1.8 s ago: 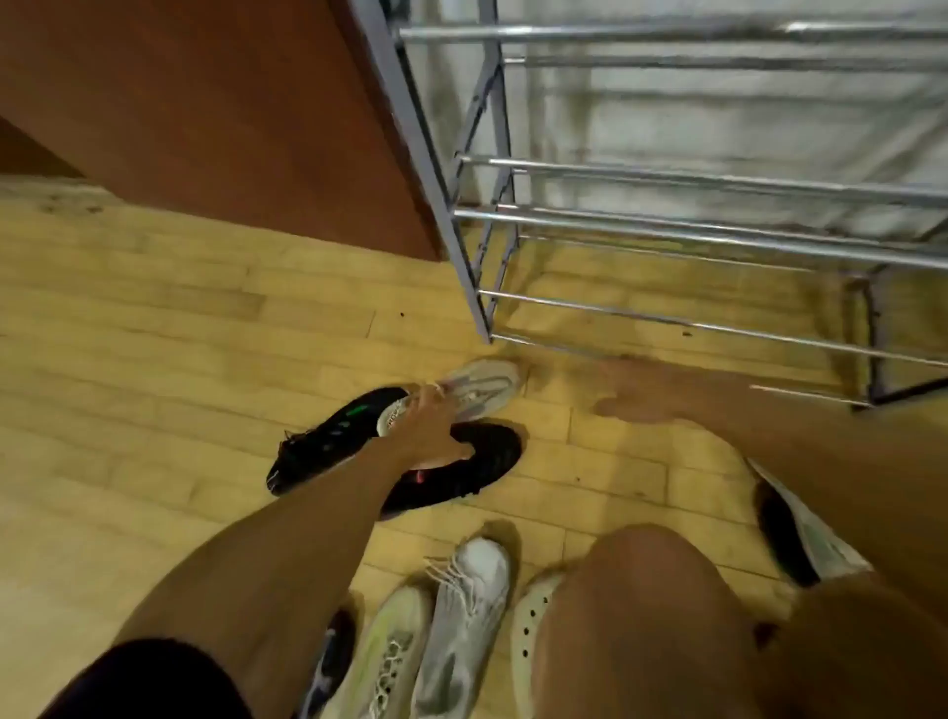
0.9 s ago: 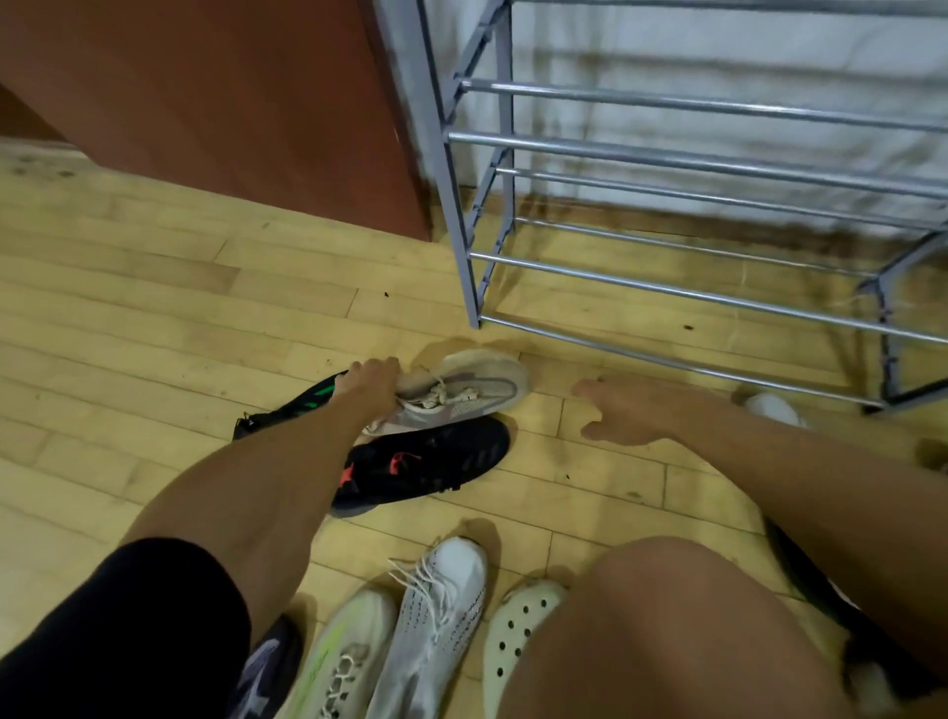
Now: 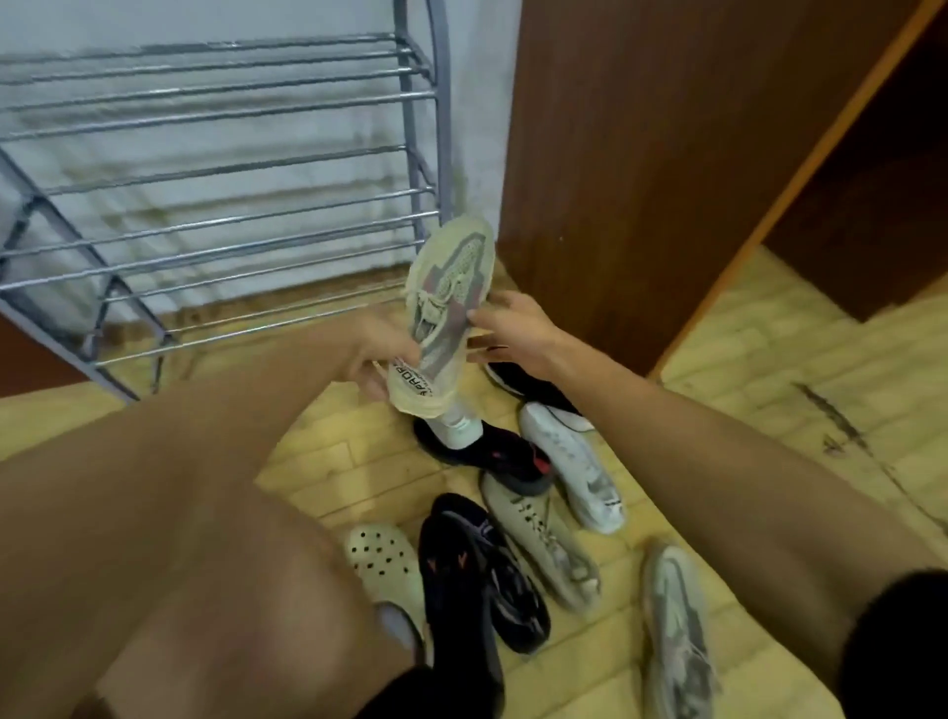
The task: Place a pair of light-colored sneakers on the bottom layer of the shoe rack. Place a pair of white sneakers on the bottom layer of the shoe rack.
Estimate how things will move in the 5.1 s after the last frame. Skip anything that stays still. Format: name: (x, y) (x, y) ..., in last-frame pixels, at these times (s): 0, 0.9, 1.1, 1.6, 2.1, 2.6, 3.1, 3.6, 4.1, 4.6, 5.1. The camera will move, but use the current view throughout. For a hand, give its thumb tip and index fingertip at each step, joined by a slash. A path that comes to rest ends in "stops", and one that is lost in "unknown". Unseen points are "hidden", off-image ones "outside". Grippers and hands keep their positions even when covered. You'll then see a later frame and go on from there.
cream sneaker with gray stripes: (441, 314) (578, 519) (562, 525) (480, 450) (352, 372) (359, 317) stops
cream sneaker with gray stripes: (678, 635) (681, 641) (677, 647) (586, 505) (412, 357) (399, 308) (406, 317) stops
white knit sneaker with green heel tab: (456, 427) (456, 427) (456, 427) (456, 427) (456, 427) (456, 427) (456, 427) (407, 391) (295, 286) outside outside
left hand: (415, 369)/(413, 367) (538, 574)/(538, 533) (521, 575)/(518, 532) (472, 500)/(462, 484) (354, 404)/(347, 405) (360, 337)/(355, 339) (377, 354)/(372, 356) (388, 396)/(382, 399) (333, 349)/(337, 348) outside outside
right hand: (465, 316)/(470, 303) (672, 697)/(704, 688) outside/(703, 694) (632, 577)/(623, 533) (440, 388)/(446, 389) (404, 332)/(415, 334) (424, 390)/(452, 394) (446, 426)/(450, 423) (380, 335)/(365, 315) outside outside/(5, 525)

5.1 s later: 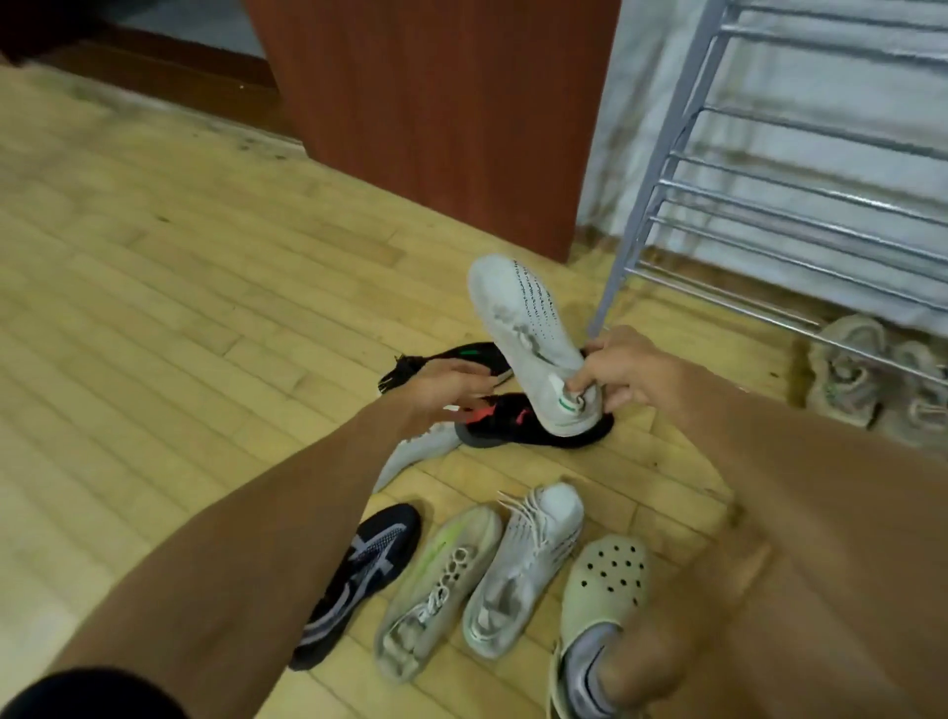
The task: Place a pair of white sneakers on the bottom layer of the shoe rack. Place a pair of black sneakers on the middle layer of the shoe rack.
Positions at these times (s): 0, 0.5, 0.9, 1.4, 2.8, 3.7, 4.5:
white knit sneaker with green heel tab: (533, 344) (570, 417) (604, 457) (649, 465) (744, 325) (726, 333) (726, 333)
white knit sneaker with green heel tab: (523, 568) (523, 568) (523, 568) (544, 572) (686, 309) stops
black sneaker with red accents: (515, 421) (515, 421) (515, 421) (515, 421) (515, 421) (530, 424) (525, 449)
left hand: (498, 385)/(495, 378) (506, 579)/(492, 561) (512, 635)/(481, 575) (513, 618)/(511, 613) (683, 318)/(667, 319) (509, 411)/(492, 386) (516, 446)/(505, 432)
right hand: (570, 393)/(574, 373) (578, 463)/(590, 457) (616, 499)/(628, 487) (660, 503)/(666, 488) (730, 355)/(740, 355) (630, 397)/(633, 400) (638, 405)/(635, 410)

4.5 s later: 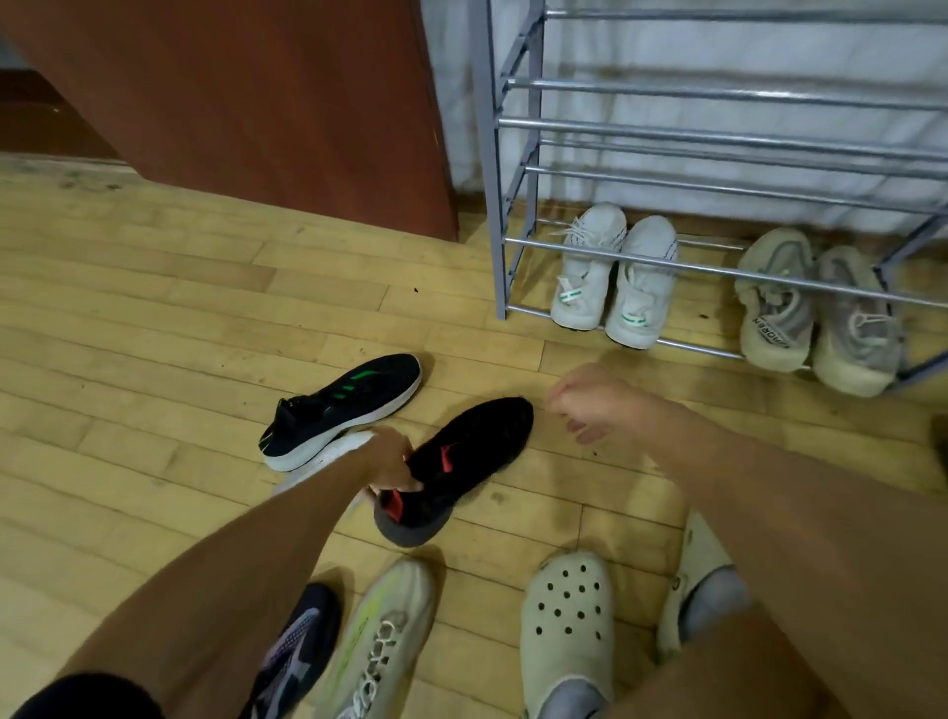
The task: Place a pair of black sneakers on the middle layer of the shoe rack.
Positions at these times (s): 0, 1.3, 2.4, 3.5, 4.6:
black sneaker with red accents: (453, 467) outside outside outside (930, 223)
left hand: (420, 486)/(410, 467) outside (931, 685)/(896, 632) outside/(933, 624) (865, 279)/(850, 267)
right hand: (545, 406)/(547, 409) outside outside/(888, 704) outside outside

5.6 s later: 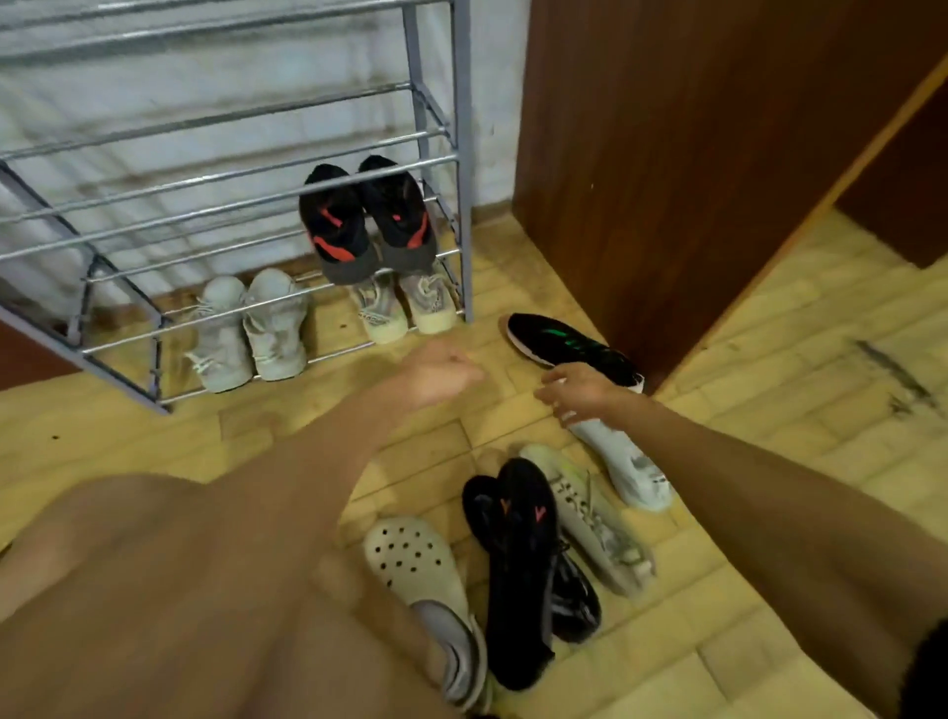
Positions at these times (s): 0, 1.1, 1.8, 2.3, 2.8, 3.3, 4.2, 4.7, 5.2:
black sneaker with orange V marks: (521, 571) (428, 344) outside outside outside outside outside (167, 361) (226, 260)
black sneaker with orange V marks: hidden hidden hidden hidden outside outside outside (35, 441) (157, 280)
left hand: (487, 366)/(482, 373) (424, 378)/(415, 370) outside outside outside outside outside (14, 510)/(12, 518) (134, 309)/(130, 308)
right hand: (535, 392)/(544, 381) (464, 283)/(460, 292) outside outside outside outside outside (177, 398)/(197, 386) (231, 281)/(234, 273)

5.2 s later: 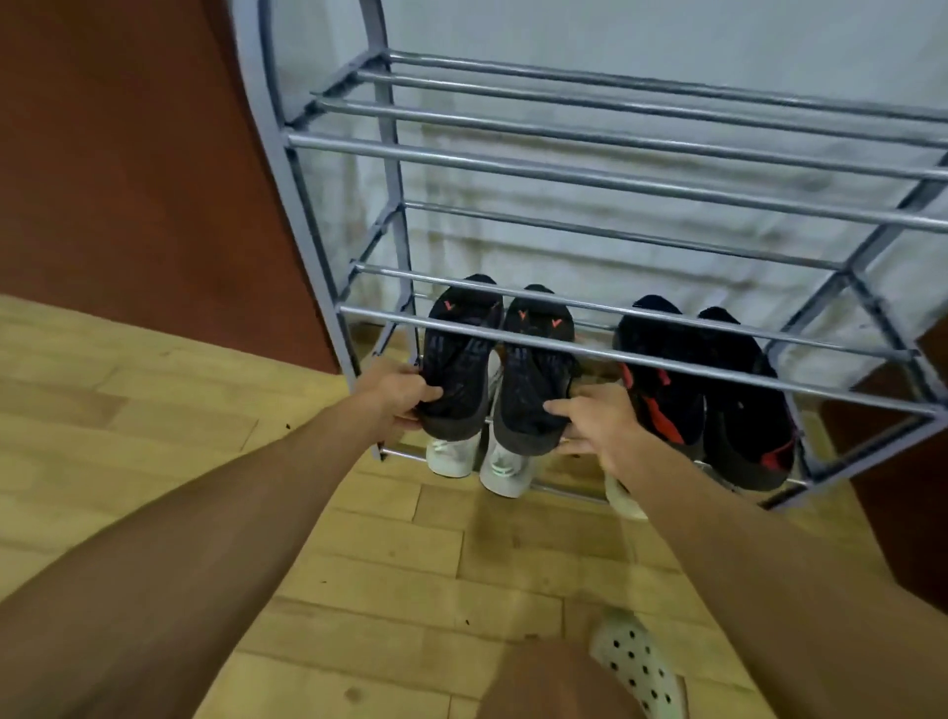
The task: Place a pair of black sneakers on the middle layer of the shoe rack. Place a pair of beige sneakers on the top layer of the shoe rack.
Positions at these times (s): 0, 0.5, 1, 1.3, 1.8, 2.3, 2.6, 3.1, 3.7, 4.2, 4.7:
black sneaker with orange V marks: (459, 356) (462, 350) (465, 337) stops
beige sneaker with lime streak: outside outside outside outside outside outside (50, 673) (748, 422) outside outside outside
left hand: (441, 394)/(432, 383) (439, 375)/(414, 379) (59, 716)/(76, 701) outside outside outside outside outside/(794, 620) outside outside outside
right hand: (540, 407)/(550, 402) (534, 396)/(541, 399) (268, 615)/(296, 579) outside outside outside outside outside/(837, 606) outside outside outside

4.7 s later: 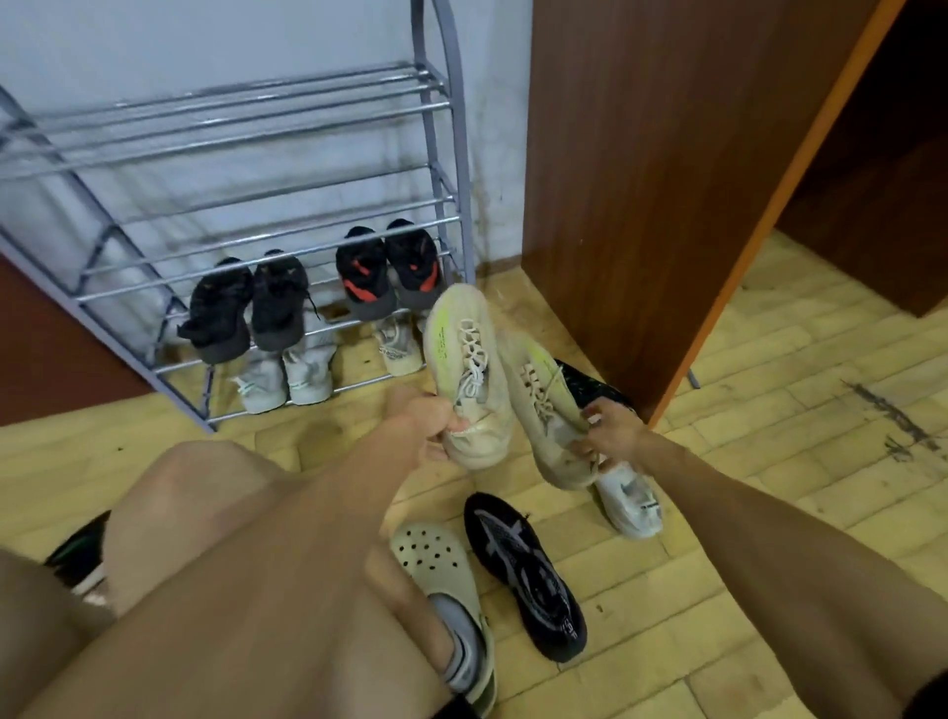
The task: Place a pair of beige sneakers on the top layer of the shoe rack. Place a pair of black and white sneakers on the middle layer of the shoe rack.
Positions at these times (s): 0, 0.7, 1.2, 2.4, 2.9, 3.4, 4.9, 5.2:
beige sneaker with lime streak: (468, 375) (333, 204) (336, 197) (337, 200) (337, 200) (337, 200) hidden hidden
beige sneaker with lime streak: (545, 409) (394, 195) (385, 185) (392, 192) (392, 192) (392, 192) hidden hidden
black sneaker with white mesh pattern: (524, 575) (524, 575) (524, 575) (524, 575) (520, 564) (385, 310) outside (4, 669)
left hand: (473, 428)/(465, 416) (339, 235)/(331, 233) (332, 203)/(327, 215) (474, 499)/(469, 473) (475, 495)/(463, 453) (401, 361)/(387, 360) outside outside
right hand: (574, 452)/(583, 423) (408, 224)/(417, 216) (395, 189)/(404, 203) (526, 593)/(558, 563) (551, 599)/(556, 588) (413, 372)/(413, 346) (31, 645)/(30, 631) (24, 681)/(41, 653)

